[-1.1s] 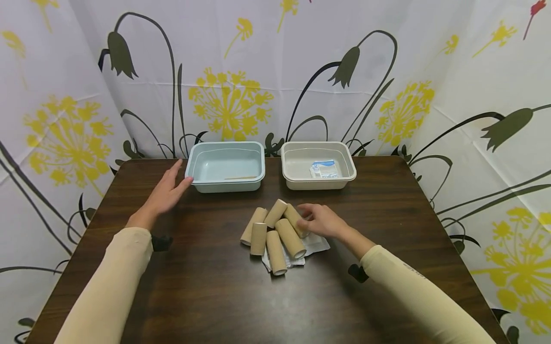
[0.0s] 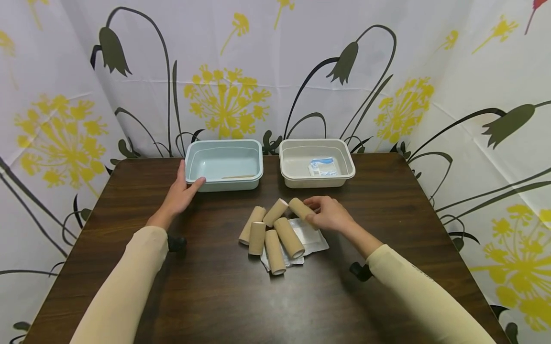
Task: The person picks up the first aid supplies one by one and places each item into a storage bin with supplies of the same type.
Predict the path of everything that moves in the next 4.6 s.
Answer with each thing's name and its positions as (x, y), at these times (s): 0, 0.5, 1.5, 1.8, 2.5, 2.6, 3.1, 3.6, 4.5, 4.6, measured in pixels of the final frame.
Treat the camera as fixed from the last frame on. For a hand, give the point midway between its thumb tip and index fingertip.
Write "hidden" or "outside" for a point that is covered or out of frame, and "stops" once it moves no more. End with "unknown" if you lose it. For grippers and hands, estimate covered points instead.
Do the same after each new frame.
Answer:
tan bandage roll: (303, 211) (292, 198) (236, 170) (235, 170) (238, 167) stops
tan bandage roll: (288, 237) (288, 237) (288, 237) (288, 237) (288, 237) (288, 237) (287, 236) (288, 237) (287, 223) (286, 221)
right hand: (295, 209) (284, 195) (233, 171) (237, 173) (267, 208) (270, 218) (273, 231) (273, 232) (277, 218) (275, 215)

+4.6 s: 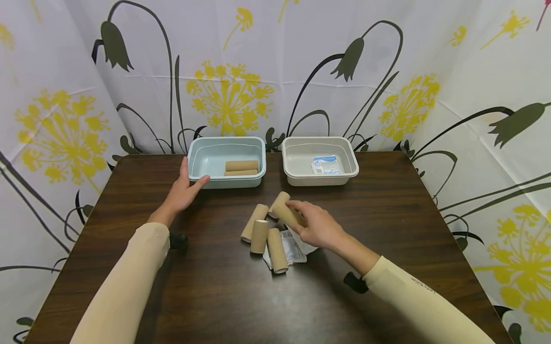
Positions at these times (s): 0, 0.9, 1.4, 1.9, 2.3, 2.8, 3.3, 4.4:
tan bandage roll: (289, 219) (240, 174) (238, 169) stops
tan bandage roll: (279, 203) (279, 203) (279, 203) (279, 203) (279, 203) (279, 203) (278, 208) (263, 190)
right hand: (279, 213) (238, 176) (236, 173) (249, 171) (262, 185) (272, 198) (272, 204) (257, 187)

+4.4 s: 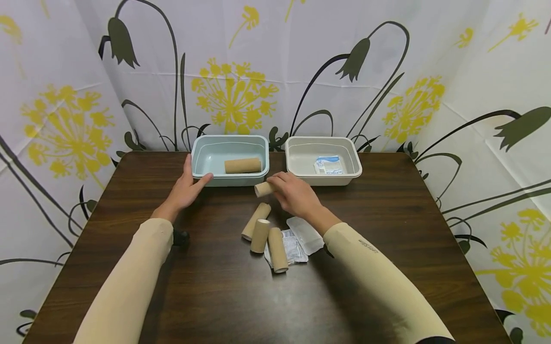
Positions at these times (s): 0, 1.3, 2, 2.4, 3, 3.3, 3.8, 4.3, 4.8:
tan bandage roll: (267, 188) (250, 160) (243, 153) stops
tan bandage roll: (277, 249) (277, 249) (277, 249) (277, 249) (277, 249) (277, 249) (278, 248) (284, 248) (288, 239)
right hand: (260, 186) (247, 164) (239, 173) (253, 181) (259, 230) (264, 240) (266, 249) (275, 242) (279, 237)

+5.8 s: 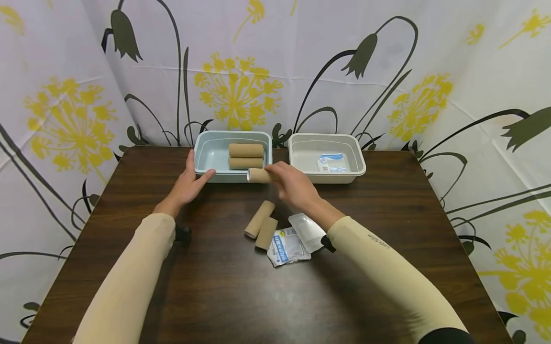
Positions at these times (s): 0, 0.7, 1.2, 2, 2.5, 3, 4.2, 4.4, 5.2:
tan bandage roll: (263, 176) (243, 166) (240, 164) (245, 163) stops
short tan bandage roll: (266, 234) (266, 234) (266, 234) (266, 234) (266, 234) (265, 237) (258, 222) (253, 210) (240, 161)
right hand: (261, 175) (243, 167) (239, 165) (254, 188) (256, 222) (255, 233) (249, 221) (244, 209) (234, 157)

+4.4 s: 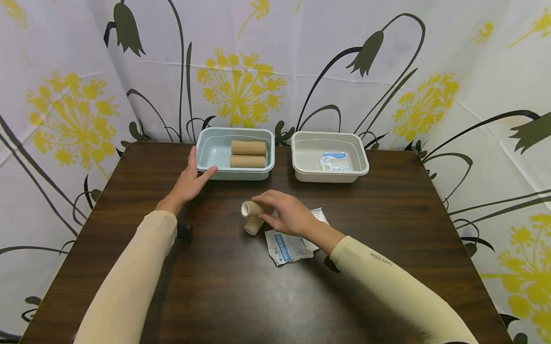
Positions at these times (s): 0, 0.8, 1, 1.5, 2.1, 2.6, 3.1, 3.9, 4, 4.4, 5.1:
short tan bandage roll: (255, 208) (243, 159) (240, 150) (212, 156) stops
tan bandage roll: (257, 223) (257, 223) (257, 223) (257, 223) (257, 223) (259, 221) (259, 223) (246, 184) (243, 177) (238, 156) (220, 153)
right hand: (246, 207) (236, 154) (235, 151) (238, 169) (255, 205) (255, 211) (254, 214) (239, 187) (237, 180) (230, 159) (229, 155)

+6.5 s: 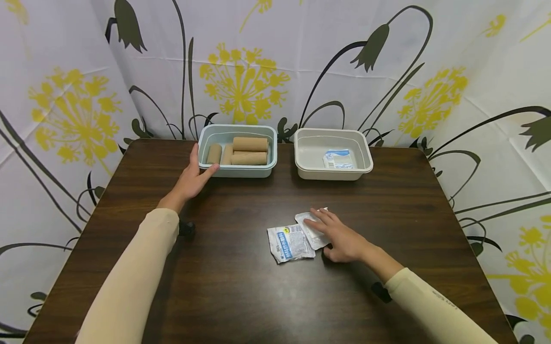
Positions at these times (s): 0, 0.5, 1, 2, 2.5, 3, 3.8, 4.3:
white foil packet: (314, 228) (313, 225) (321, 196) (333, 156) (329, 159) stops
right hand: (304, 233) (305, 225) (313, 197) (319, 154) (320, 158) (305, 173) (271, 255) (273, 253)

